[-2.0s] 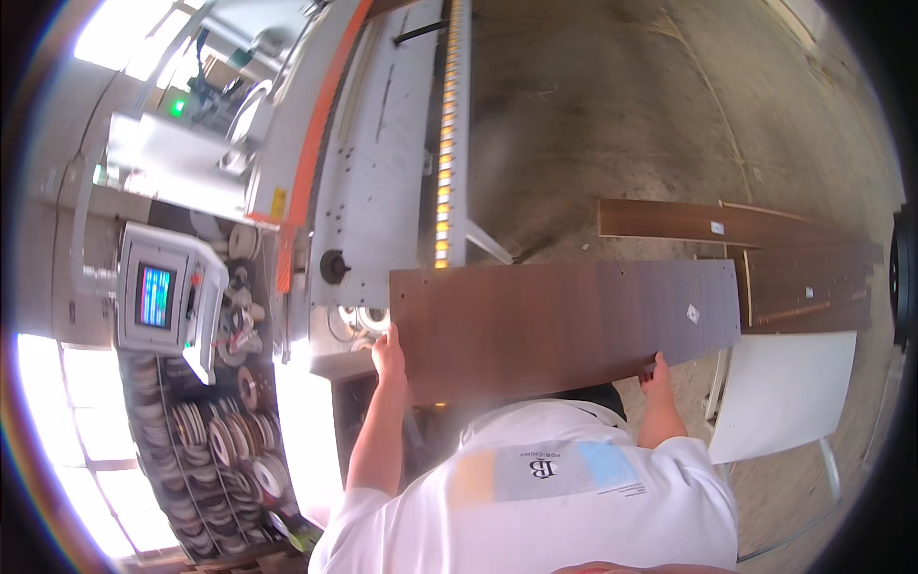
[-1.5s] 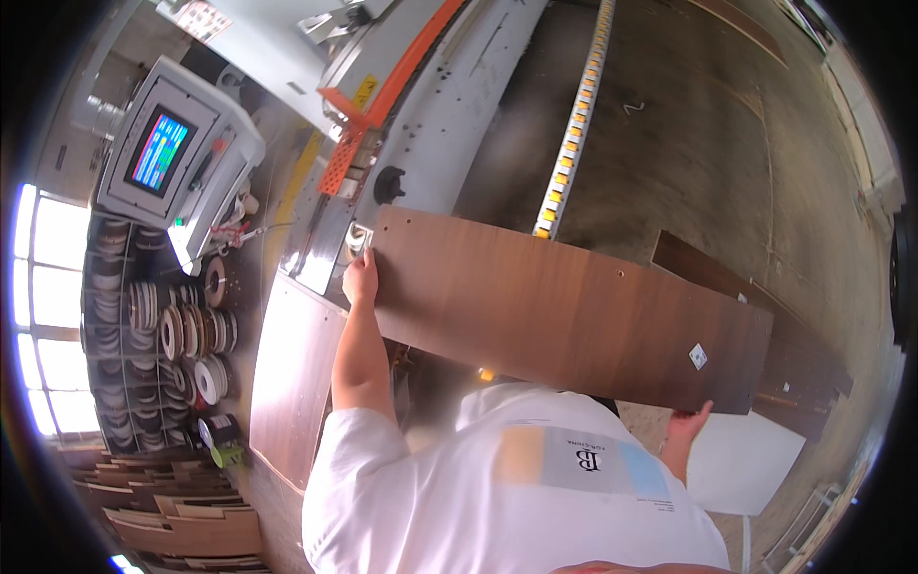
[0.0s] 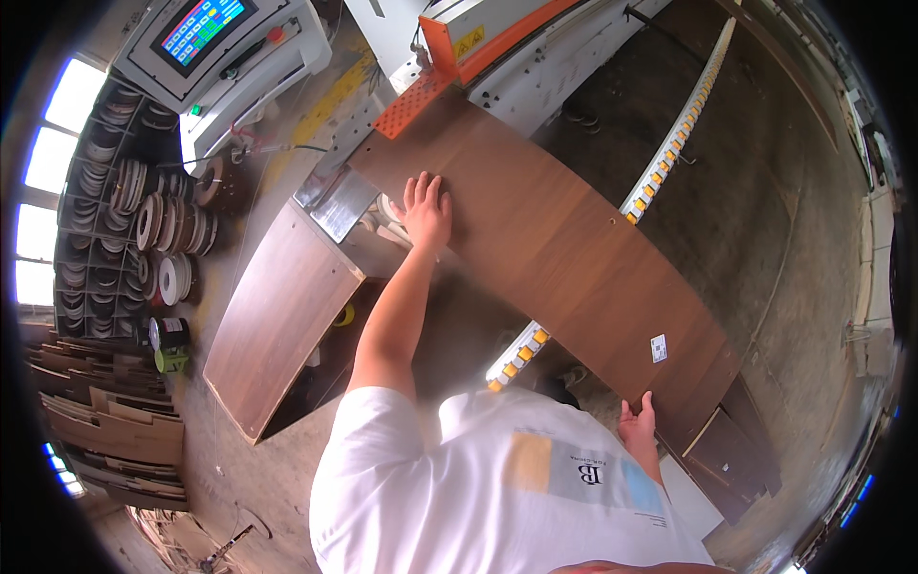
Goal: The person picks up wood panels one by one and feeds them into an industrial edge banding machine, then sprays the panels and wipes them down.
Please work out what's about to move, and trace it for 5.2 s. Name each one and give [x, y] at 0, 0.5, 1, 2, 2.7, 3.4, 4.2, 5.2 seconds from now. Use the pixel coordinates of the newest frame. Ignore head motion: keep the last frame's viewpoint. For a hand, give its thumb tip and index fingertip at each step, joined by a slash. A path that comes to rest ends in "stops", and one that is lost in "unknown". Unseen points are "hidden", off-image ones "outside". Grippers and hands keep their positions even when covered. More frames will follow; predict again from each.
wide brown wood panel: [567, 255] [604, 220] [720, 37] stops
wide brown wood panel with groove: [743, 445] [743, 445] [743, 445] [743, 445] [731, 455] [732, 474] [710, 499] [676, 439]
left hand: [445, 196]/[436, 179] [481, 158]/[473, 140] [569, 322]/[584, 310] [628, 384]/[624, 386] [702, 391]/[701, 391] [699, 421]/[697, 414] [664, 424]/[665, 417] [595, 367]/[591, 364]
right hand: [650, 390]/[640, 390] [676, 352]/[667, 350] [617, 431]/[609, 430] [536, 485]/[525, 481] [469, 497]/[461, 492] [481, 482]/[471, 476] [642, 485]/[631, 472] [608, 413]/[586, 401]

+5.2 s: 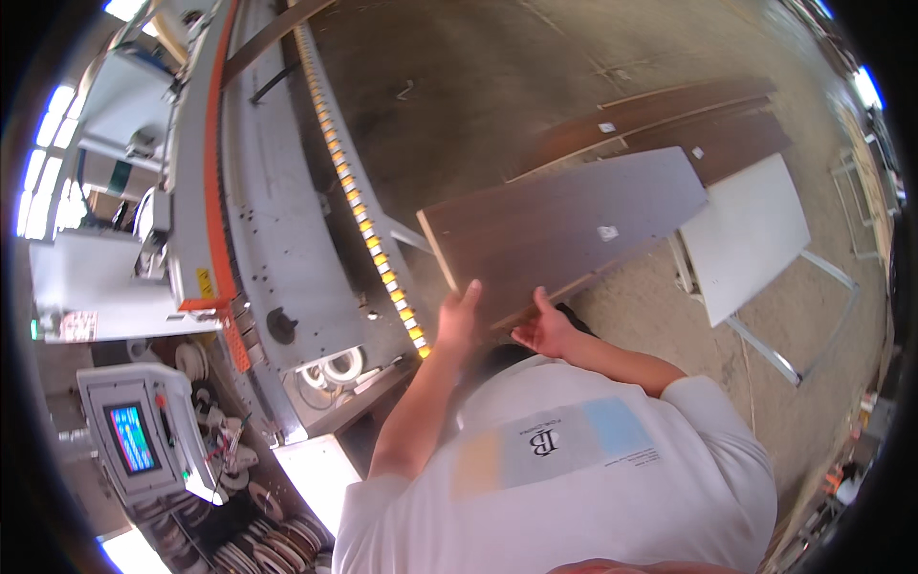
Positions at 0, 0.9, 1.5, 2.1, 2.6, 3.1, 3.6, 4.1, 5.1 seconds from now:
wide brown wood panel with groove: [581, 230] [555, 239] [525, 242] [421, 300] [391, 296] [390, 252] [377, 188] [353, 64] [353, 64]
spray gun with long nozzle: hidden hidden hidden [214, 461] [214, 461] [214, 461] [214, 461] [228, 455] [176, 397]
left hand: [474, 291]/[478, 290] [360, 362]/[365, 370] [369, 358]/[381, 368] [323, 377]/[304, 376] [328, 362]/[310, 361] [313, 324]/[296, 325] [268, 378]/[263, 379] [230, 450]/[237, 448] [196, 388]/[193, 390]
right hand: [541, 288]/[519, 305] [613, 262]/[605, 271] [713, 211]/[698, 213] [634, 237]/[617, 246] [555, 251]/[553, 259] [543, 199]/[544, 211] [514, 166]/[525, 177] [572, 214]/[580, 216] [578, 276]/[580, 270]

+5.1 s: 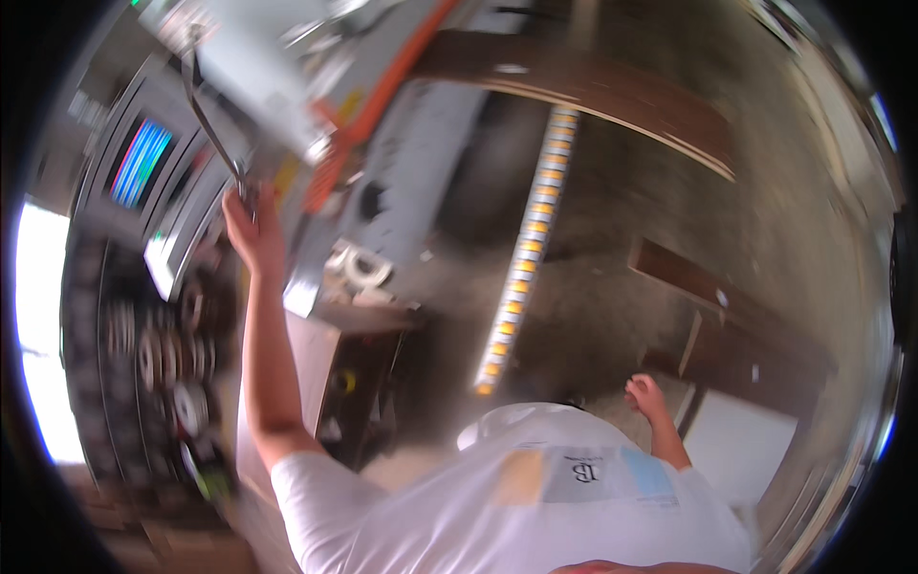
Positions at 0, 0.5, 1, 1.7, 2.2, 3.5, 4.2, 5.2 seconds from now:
spray gun with long nozzle: [244, 189] [659, 366] [726, 395] [624, 353] [574, 422] [189, 279] [214, 246] [214, 246]
left hand: [261, 194]/[254, 192] [606, 342]/[601, 324] [689, 377]/[690, 361] [591, 341]/[583, 327] [542, 411]/[537, 393] [206, 264]/[202, 266] [299, 256]/[299, 254] [622, 365]/[620, 366]
right hand: [630, 384]/[633, 380] [619, 481]/[615, 483] [589, 488]/[591, 484] [623, 480]/[611, 489] [655, 424]/[648, 428] [607, 397]/[608, 403] [609, 410]/[604, 413] [619, 441]/[608, 444]

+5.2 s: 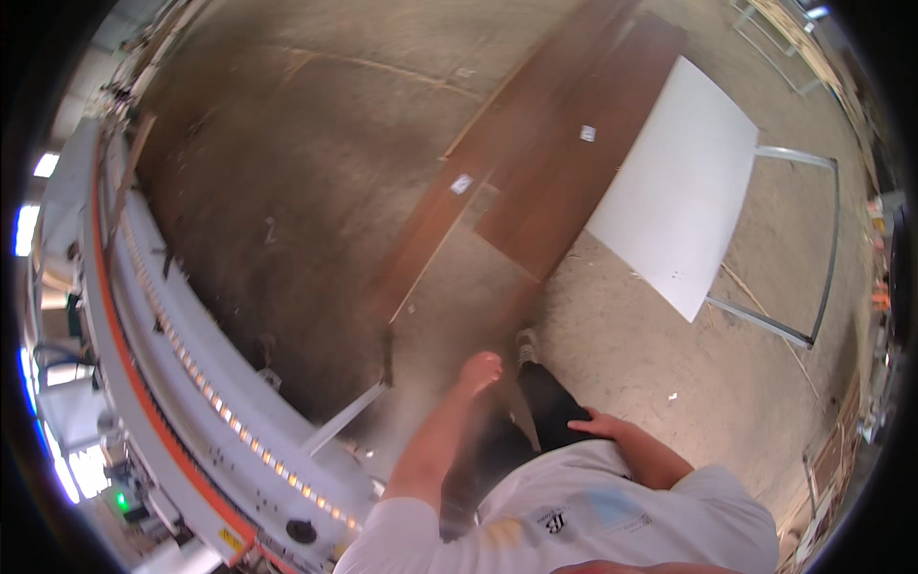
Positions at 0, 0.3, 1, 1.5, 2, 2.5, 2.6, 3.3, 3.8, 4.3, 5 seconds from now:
long wide brown wood panel: [581, 143] [579, 142] [569, 171] [464, 338] [375, 487] [415, 411] [419, 409] [430, 408] [381, 436] [362, 456] [334, 439]
left hand: [496, 366]/[500, 363] [504, 271]/[505, 273] [497, 310]/[491, 310] [380, 456]/[381, 457] [328, 551]/[323, 549] [374, 537]/[347, 535] [374, 537]/[348, 535] [370, 525]/[349, 527] [341, 540]/[327, 542] [330, 548]/[322, 551] [310, 534]/[303, 539]
right hand: [569, 426]/[579, 411] [583, 435]/[590, 422] [575, 425]/[585, 414] [550, 413]/[560, 403] [526, 389]/[533, 386] [535, 320]/[542, 324] [541, 305]/[545, 311] [571, 252]/[565, 263] [513, 298]/[507, 309] [466, 368]/[474, 379] [415, 362]/[435, 364]

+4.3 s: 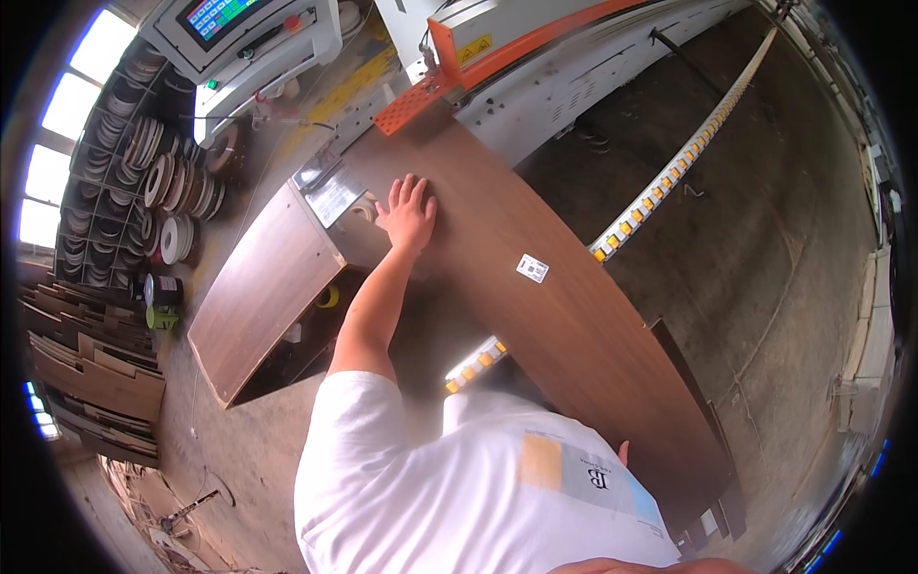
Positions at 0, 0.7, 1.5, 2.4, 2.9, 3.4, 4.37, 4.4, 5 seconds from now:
long wide brown wood panel: [567, 309] [583, 274] [640, 249] [772, 124] stops
long narrow brown wood strip: [683, 527] [683, 527] [683, 527] [683, 527] [644, 483] [664, 473] [634, 431] [635, 431] [593, 385]
left hand: [432, 199]/[422, 180] [459, 179]/[447, 160] [508, 145]/[505, 127] [568, 411]/[562, 405] [590, 419]/[586, 415] [593, 363]/[593, 355] [444, 211]/[422, 210] [446, 212]/[426, 211] [457, 227]/[444, 226]
right hand: [633, 441]/[613, 436] [656, 415]/[638, 416] [639, 401]/[641, 397] [542, 497]/[539, 499] [530, 497]/[527, 500] [553, 468]/[554, 469] [619, 424]/[629, 423] [618, 424]/[629, 422] [624, 421]/[623, 429]

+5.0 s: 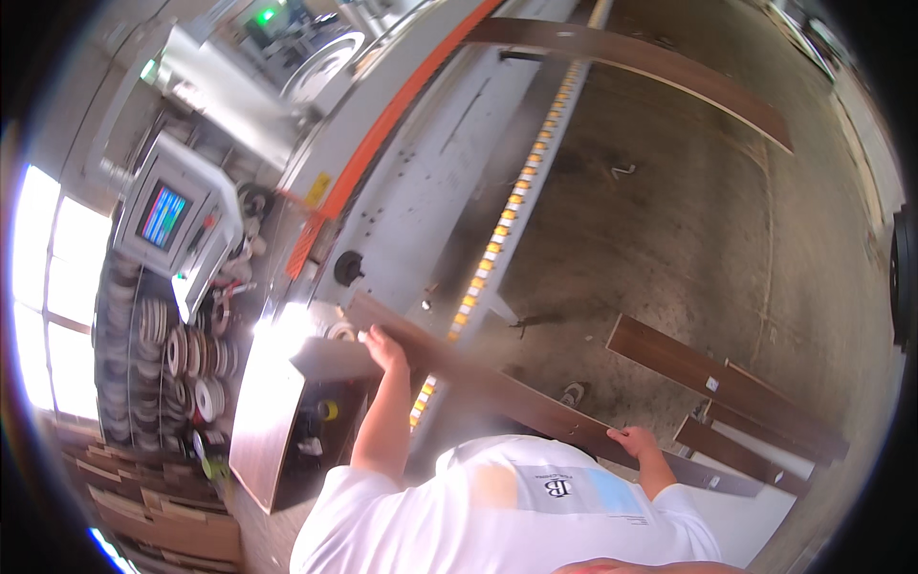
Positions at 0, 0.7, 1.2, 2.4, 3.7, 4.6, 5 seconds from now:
long narrow brown wood strip: [542, 412] [464, 324] [448, 317] [482, 258] [674, 90] stops
left hand: [375, 324]/[371, 326] [364, 274]/[348, 277] [352, 269]/[339, 271] [377, 225]/[361, 227] [495, 416]/[509, 404] [515, 444]/[515, 439] [577, 425]/[582, 421]
right hand: [610, 432]/[622, 439] [573, 361]/[593, 371] [548, 342]/[571, 352] [577, 280]/[596, 293] [607, 444]/[605, 446] [681, 451]/[671, 451] [664, 456]/[654, 455]

